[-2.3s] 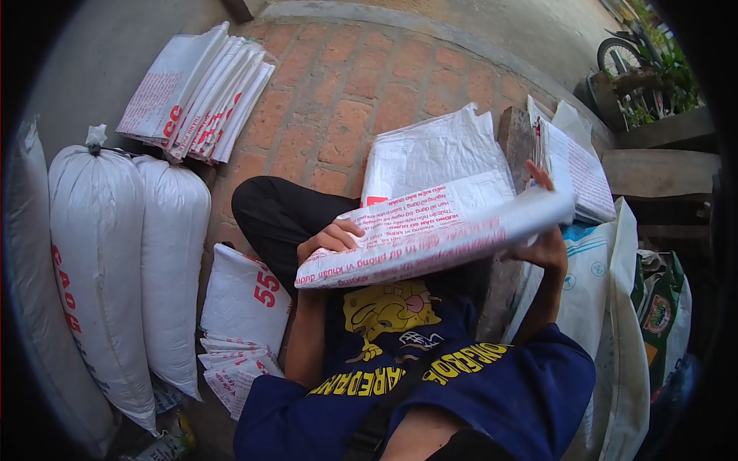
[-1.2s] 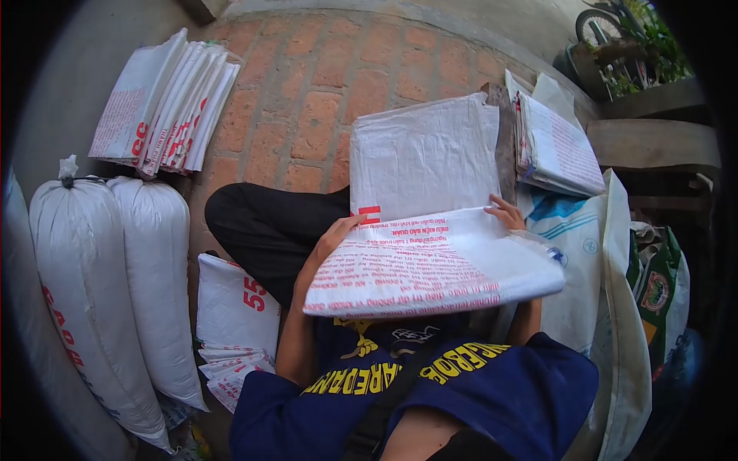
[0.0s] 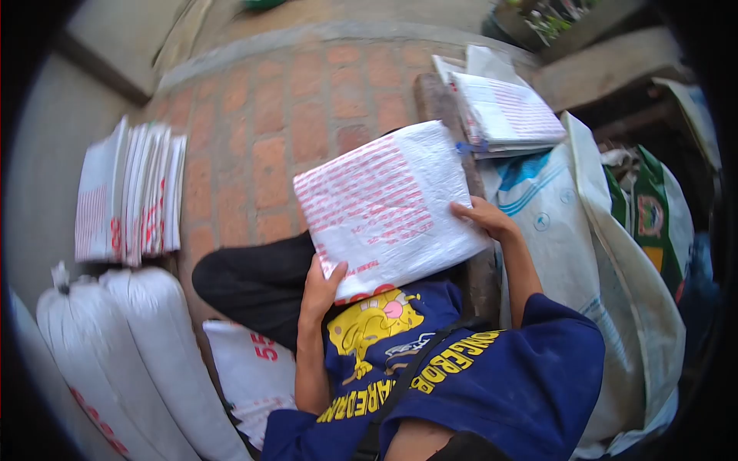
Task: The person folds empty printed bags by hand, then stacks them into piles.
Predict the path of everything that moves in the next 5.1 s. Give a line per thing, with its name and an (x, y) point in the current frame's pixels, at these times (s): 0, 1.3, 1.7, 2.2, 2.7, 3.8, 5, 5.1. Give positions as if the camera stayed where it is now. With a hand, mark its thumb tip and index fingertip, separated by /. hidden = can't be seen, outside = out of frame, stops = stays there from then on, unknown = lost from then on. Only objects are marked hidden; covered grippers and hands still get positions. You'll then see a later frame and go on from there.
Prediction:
white woven bag with red text: (386, 210) (504, 99) stops
white woven bag with red 55 and green stitching: (251, 360) (251, 360) (251, 360) (251, 360) (250, 367) (275, 267) (290, 250) (293, 247)
left hand: (344, 263)/(336, 252) (342, 245)/(348, 236) (340, 245)/(345, 236) (234, 350)/(220, 372) (251, 336)/(253, 341) (210, 277)/(181, 284) (292, 234)/(259, 212) (279, 242)/(266, 227)
right hand: (449, 208)/(447, 207) (467, 71)/(453, 70) (367, 137)/(379, 137) (370, 129)/(379, 140) (376, 129)/(378, 133) (297, 192)/(286, 176) (327, 224)/(321, 221) (341, 214)/(323, 194)

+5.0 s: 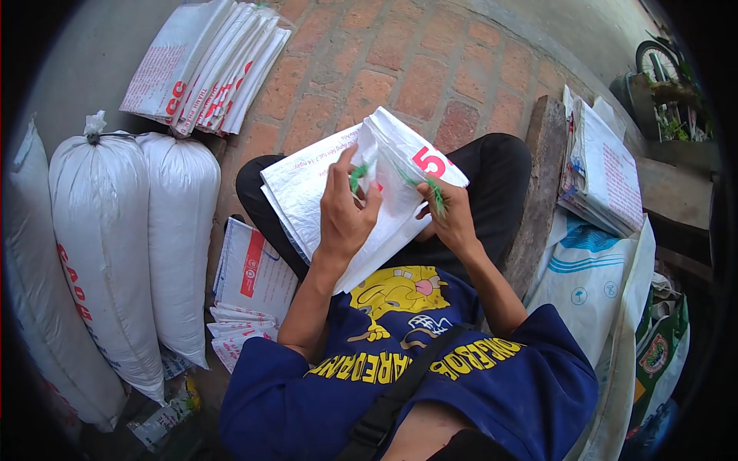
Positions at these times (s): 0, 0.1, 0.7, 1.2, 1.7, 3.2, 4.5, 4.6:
white woven bag with red 55 and green stitching: (363, 196) (368, 194) (386, 94) hidden outside (465, 163) (458, 190) (453, 188)
left hand: (380, 185)/(358, 146) (361, 185)/(358, 164) (315, 13)/(313, 17) unknown
right hand: (416, 192)/(410, 185) (432, 188)/(427, 161) (496, 26)/(509, 43) unknown

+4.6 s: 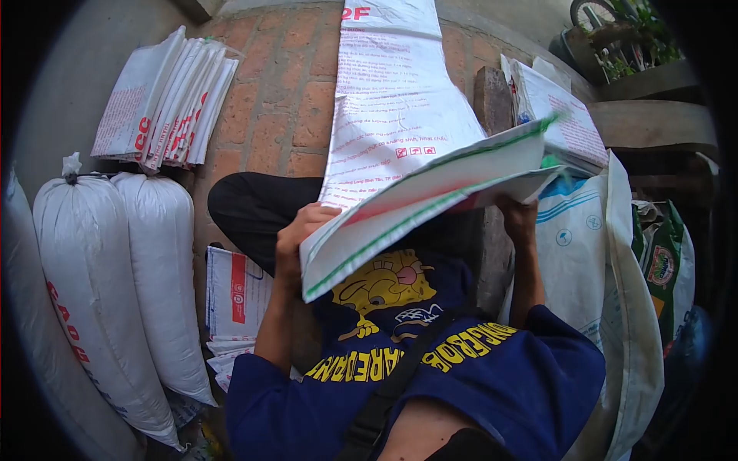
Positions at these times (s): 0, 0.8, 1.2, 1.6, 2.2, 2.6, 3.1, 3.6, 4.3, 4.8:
white woven bag with red 55 and green stitching: (404, 156) (394, 153) (390, 153) (373, 158) (391, 206) (370, 157) (365, 161) (380, 181) (384, 182) (394, 159)
left hand: (341, 245)/(337, 225) (324, 213)/(320, 191) (345, 248)/(339, 216) (312, 239)/(288, 223) (314, 223)/(318, 212) (313, 210)/(299, 196) (334, 249)/(314, 217) (322, 249)/(300, 211) (326, 219)/(328, 213) (332, 199)/(318, 201)
right hand: (496, 194)/(493, 193) (473, 182)/(473, 181) (470, 221)/(486, 167) (486, 210)/(488, 202) (468, 174)/(464, 138) (461, 173)/(467, 152) (451, 210)/(431, 182) (511, 200)/(509, 188) (473, 176)/(467, 169) (455, 164)/(471, 160)

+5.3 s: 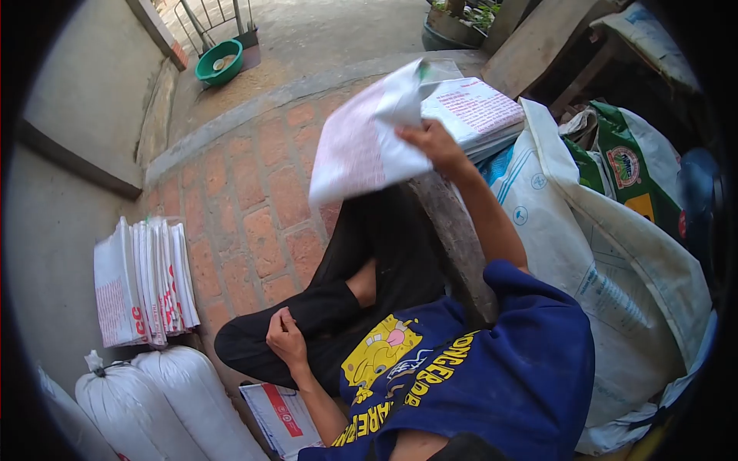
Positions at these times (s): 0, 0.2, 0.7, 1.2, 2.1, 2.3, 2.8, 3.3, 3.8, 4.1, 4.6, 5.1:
white woven bag with red 55 and green stitching: (369, 138) (432, 64) (465, 101) (454, 103) stops
white woven bag with red band and blue stitching: (284, 417) (284, 417) (284, 417) (284, 417) (284, 417) (284, 417) (284, 417) (284, 417) (284, 417) (284, 417) (287, 417) (213, 397)
left hand: (282, 310)/(284, 309) (284, 310)/(285, 309) (289, 306)/(288, 306) (292, 307)/(292, 310) (290, 306)/(290, 308) (291, 309)/(291, 310) (293, 311)/(291, 310) (263, 410)/(244, 426) (306, 432)/(296, 446) (304, 418)/(281, 428) (311, 399)/(293, 396) (222, 441)/(209, 430)
right hand: (396, 131)/(394, 134) (455, 77)/(451, 78) (436, 103)/(432, 107) (404, 101)/(401, 112) (480, 110)/(499, 119) (489, 114)/(516, 125) (363, 170)/(359, 166) (341, 197)/(352, 189) (355, 164)/(355, 163) (347, 170)/(351, 166) (339, 179)/(346, 172) (308, 212)/(300, 197)

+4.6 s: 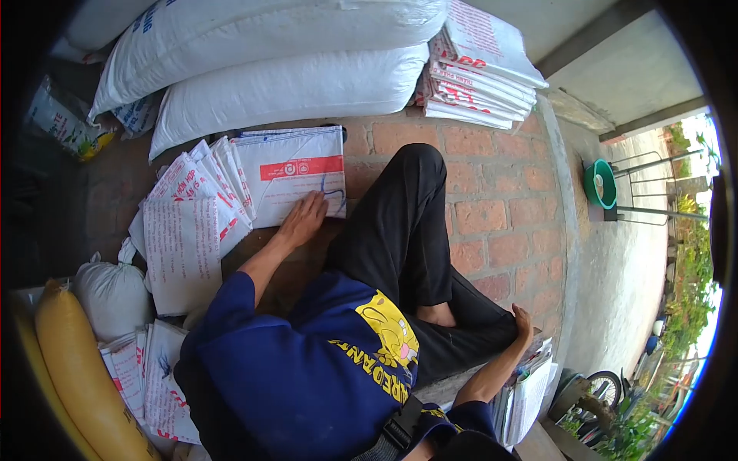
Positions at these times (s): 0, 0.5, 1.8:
white woven bag with red band and blue stitching: (294, 175) (454, 172) (512, 282)
left hand: (315, 215)/(326, 198) (424, 168)/(432, 148) (507, 297)/(503, 291)
right hand: (514, 303)/(512, 307) (516, 287)/(522, 277) (483, 322)/(504, 283)

